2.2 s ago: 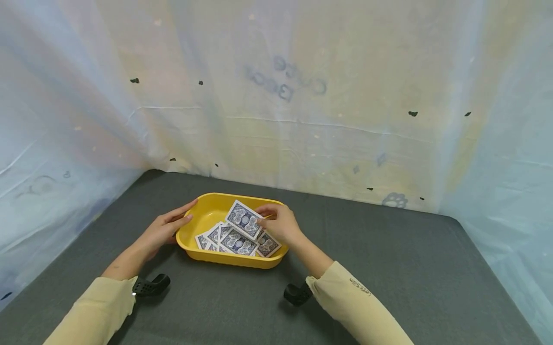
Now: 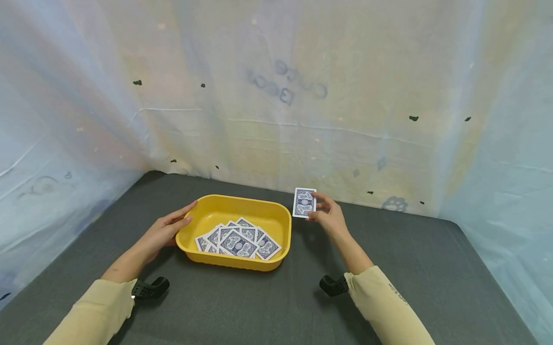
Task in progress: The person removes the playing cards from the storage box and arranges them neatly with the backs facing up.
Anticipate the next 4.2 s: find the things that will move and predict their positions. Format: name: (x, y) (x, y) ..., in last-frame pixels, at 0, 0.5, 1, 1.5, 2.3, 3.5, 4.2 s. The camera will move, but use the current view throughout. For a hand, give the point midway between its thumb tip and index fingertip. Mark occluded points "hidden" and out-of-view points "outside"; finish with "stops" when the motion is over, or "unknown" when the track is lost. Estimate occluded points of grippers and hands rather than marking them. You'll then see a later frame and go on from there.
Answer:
right hand: (306, 204) (310, 208) (312, 213) (310, 213) (308, 209) (270, 202) (237, 225)

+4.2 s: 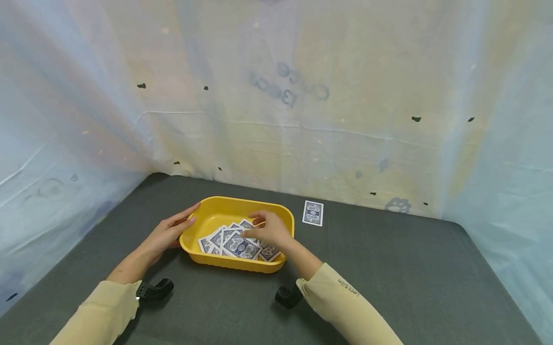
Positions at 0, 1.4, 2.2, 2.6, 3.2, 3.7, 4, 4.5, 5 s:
blue-backed playing card: (242, 247) (243, 246) (252, 236) (260, 232) (275, 228) (287, 225) (295, 221) (308, 215) (320, 214)
right hand: (240, 226) (244, 244) (249, 227) (259, 226) (275, 223) (288, 220) (296, 218) (309, 212) (321, 211)

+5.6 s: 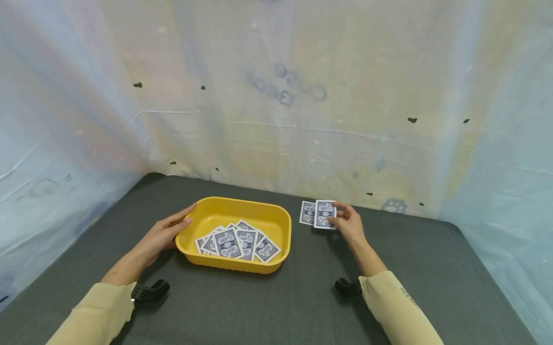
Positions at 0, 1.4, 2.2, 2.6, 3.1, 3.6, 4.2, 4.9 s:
blue-backed playing card: (326, 215) (337, 218) stops
right hand: (328, 212) (338, 218) (336, 216) (325, 209) (307, 205) (286, 205) (268, 208) (248, 221)

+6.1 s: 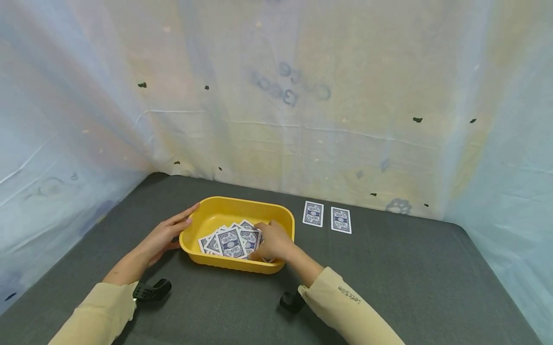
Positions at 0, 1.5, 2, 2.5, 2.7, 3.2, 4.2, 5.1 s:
blue-backed playing card: (250, 242) (255, 229) (261, 226) (273, 225) (278, 225) (288, 224) (310, 223) (330, 222)
right hand: (247, 243) (258, 215) (261, 220) (271, 219) (276, 219) (287, 218) (311, 216) (331, 214)

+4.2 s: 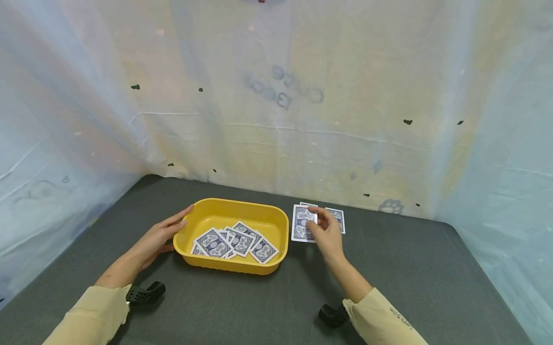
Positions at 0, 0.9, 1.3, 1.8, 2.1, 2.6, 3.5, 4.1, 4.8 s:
blue-backed playing card: (304, 223) (324, 222) (331, 221) (340, 221) (343, 221) (351, 219) (360, 220) (362, 222) (359, 224)
right hand: (305, 217) (324, 214) (332, 214) (339, 215) (343, 215) (351, 215) (362, 216) (365, 217) (362, 224)

